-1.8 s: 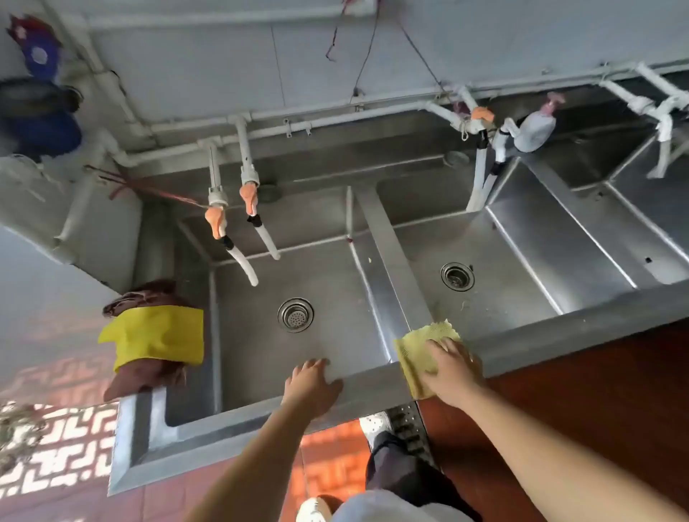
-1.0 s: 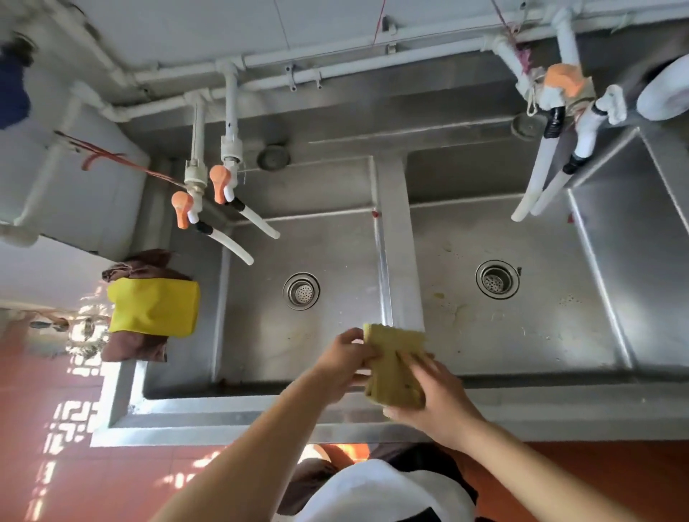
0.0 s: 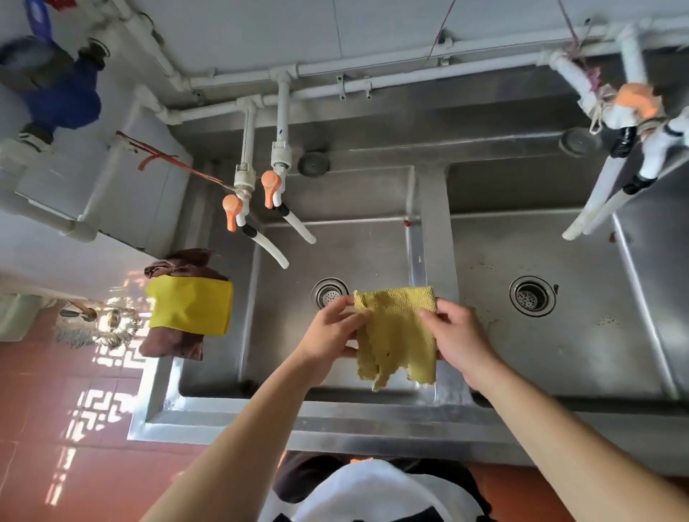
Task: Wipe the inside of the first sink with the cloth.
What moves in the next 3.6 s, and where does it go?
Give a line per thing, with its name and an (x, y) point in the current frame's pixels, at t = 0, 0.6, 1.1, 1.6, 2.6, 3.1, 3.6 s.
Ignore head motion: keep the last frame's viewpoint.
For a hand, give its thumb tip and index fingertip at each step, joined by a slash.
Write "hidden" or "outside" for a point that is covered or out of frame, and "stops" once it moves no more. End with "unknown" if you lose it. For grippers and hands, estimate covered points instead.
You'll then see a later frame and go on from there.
pale yellow wiping cloth: (395, 335) (322, 339) (275, 335) (293, 346) (293, 259) (282, 230) (279, 253)
left hand: (371, 312)/(372, 311) (313, 341)/(335, 315) (245, 339)/(257, 322) (267, 347)/(280, 306) (281, 268)/(286, 265) (283, 237)/(279, 229) (282, 261)/(278, 252)
right hand: (418, 309)/(417, 320) (312, 325)/(318, 311) (279, 326)/(274, 317) (294, 337)/(288, 331) (353, 309)/(361, 286) (347, 324)/(358, 290) (349, 326)/(358, 291)

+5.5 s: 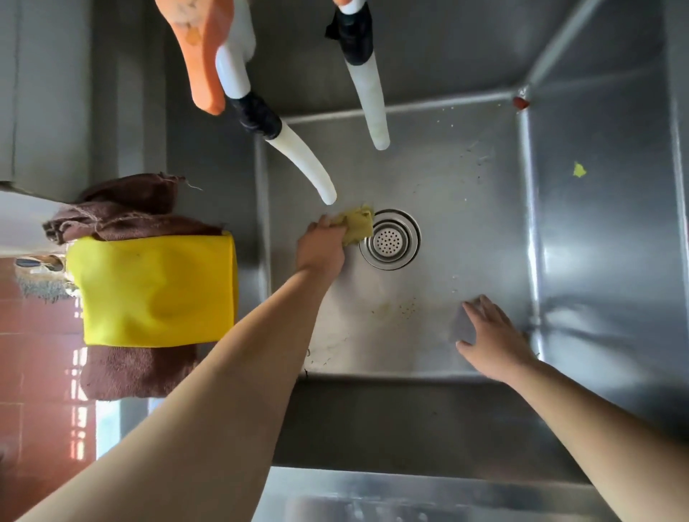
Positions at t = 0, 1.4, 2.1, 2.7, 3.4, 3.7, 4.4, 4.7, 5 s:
pale yellow wiping cloth: (351, 226) (363, 162) (494, 234) (507, 129) (509, 265) (484, 348) (507, 293) (483, 371) (453, 361)
left hand: (331, 244)/(345, 224) (365, 180)/(360, 174) (470, 238)/(494, 226) (492, 145)/(502, 130) (485, 272)/(522, 266) (452, 360)/(499, 355) (487, 306)/(511, 287) (460, 373)/(494, 371) (440, 366)/(466, 354)
right hand: (459, 340)/(467, 300) (588, 188)/(580, 143) (594, 178)/(596, 152) (595, 175)/(598, 153) (594, 176)/(597, 150) (589, 181)/(596, 150) (579, 196)/(588, 155) (580, 199)/(586, 159) (540, 269)/(531, 248)

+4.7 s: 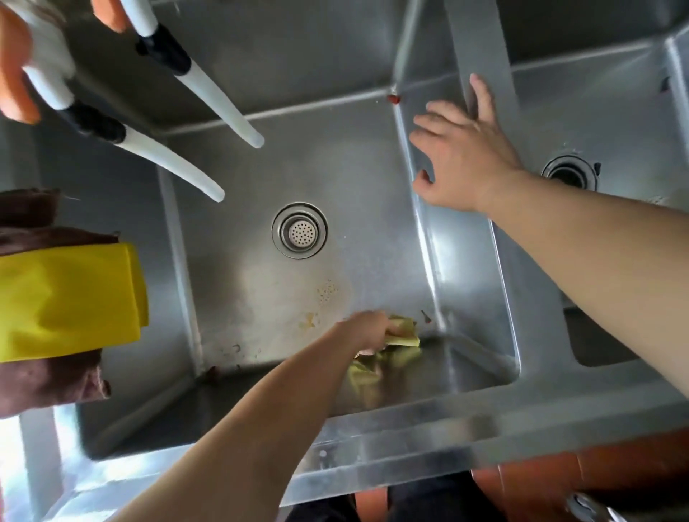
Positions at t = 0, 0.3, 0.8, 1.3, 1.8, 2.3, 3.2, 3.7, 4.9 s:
pale yellow wiping cloth: (394, 334) (358, 327) (308, 312) (299, 317) (325, 298) (340, 351) (323, 265) (294, 312) (218, 314)
left hand: (375, 339)/(404, 332) (345, 332)/(368, 319) (289, 319)/(315, 291) (276, 321)/(303, 293) (320, 338)/(327, 288) (318, 383)/(326, 334) (253, 369)/(257, 342) (245, 391)/(241, 374) (61, 471)/outside
right hand: (423, 173)/(426, 140) (406, 234)/(400, 219) (360, 299)/(339, 294) (328, 302)/(321, 307) (328, 309)/(312, 301) (341, 334)/(345, 332) (339, 279)/(338, 265) (318, 321)/(313, 315) (242, 329)/(230, 314)

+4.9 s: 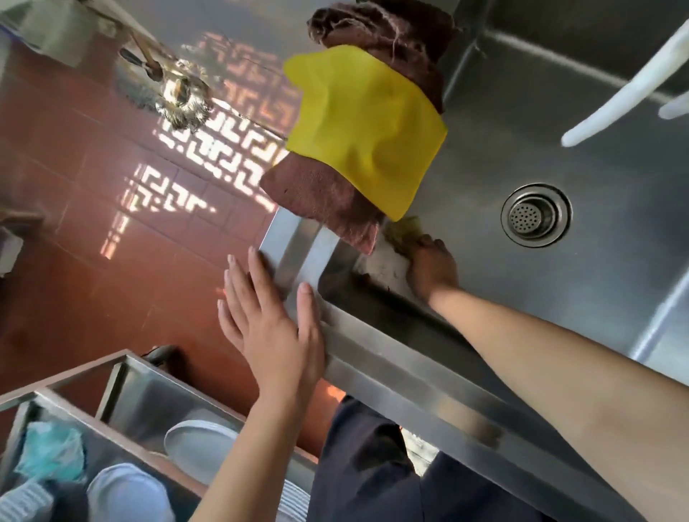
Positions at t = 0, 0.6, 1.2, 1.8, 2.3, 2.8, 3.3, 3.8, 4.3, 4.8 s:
pale yellow wiping cloth: (406, 236) (406, 294) (373, 265) (448, 315) (473, 226) (409, 292) (438, 222) (394, 287) (505, 325) outside
left hand: (300, 287)/(248, 251) (294, 291)/(249, 252) (293, 296)/(248, 252) (293, 297)/(250, 252) (292, 296)/(248, 253) (293, 297)/(249, 253) (292, 298)/(249, 254) (294, 298)/(249, 252) (297, 299)/(253, 251) (542, 342)/(565, 322)
right hand: (420, 264)/(412, 242) (414, 302)/(405, 292) (375, 283)/(371, 262) (436, 309)/(432, 299) (492, 252)/(475, 223) (423, 305)/(405, 288) (458, 238)/(441, 219) (398, 295)/(392, 287) (522, 330)/(491, 311) outside

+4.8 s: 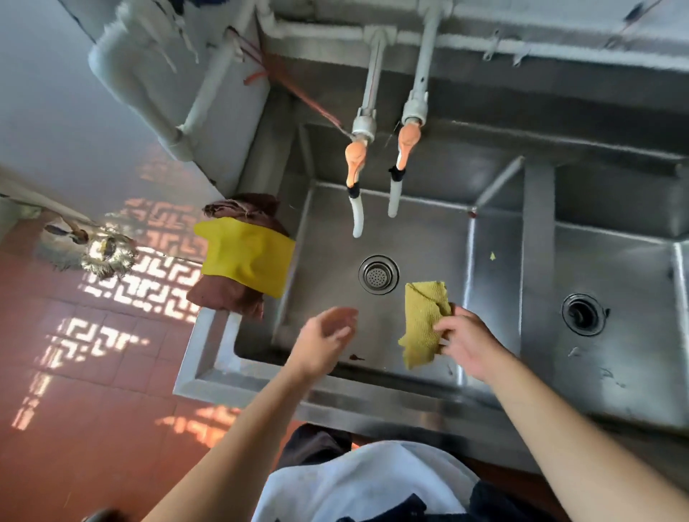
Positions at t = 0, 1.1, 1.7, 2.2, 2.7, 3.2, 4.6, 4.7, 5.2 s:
pale yellow wiping cloth: (423, 321) (382, 297) (389, 266) (374, 257) (348, 263) (356, 250) (412, 242) (407, 239) (390, 253)
left hand: (347, 333)/(355, 320) (390, 294)/(390, 296) (391, 263)/(389, 248) (368, 258)/(372, 247) (347, 262)/(351, 251) (355, 258)/(358, 239) (340, 311)/(330, 285) (336, 317)/(329, 290) (335, 323)/(327, 294)
right hand: (434, 330)/(425, 312) (384, 312)/(381, 291) (407, 314)/(423, 278) (409, 320)/(422, 277) (406, 320)/(420, 276) (404, 320)/(420, 276) (406, 248)/(413, 240) (403, 257)/(416, 240) (404, 266)/(401, 257)

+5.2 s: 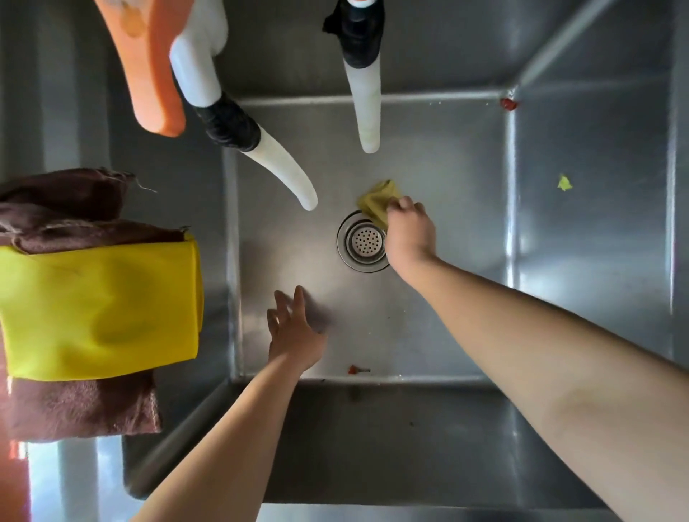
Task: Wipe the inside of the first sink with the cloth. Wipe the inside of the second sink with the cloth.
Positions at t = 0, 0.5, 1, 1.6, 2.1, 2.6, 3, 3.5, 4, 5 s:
pale yellow wiping cloth: (380, 203) (369, 299) (410, 169) (369, 283) (406, 415) outside outside outside outside outside
left hand: (317, 331)/(296, 287) (316, 338)/(300, 291) (317, 338)/(299, 291) (303, 336)/(298, 303) (366, 428)/(373, 372) outside outside outside outside outside
right hand: (406, 223)/(399, 205) (386, 301)/(370, 298) (420, 179)/(407, 156) (378, 291)/(360, 275) (420, 430)/(396, 368) outside outside outside outside outside

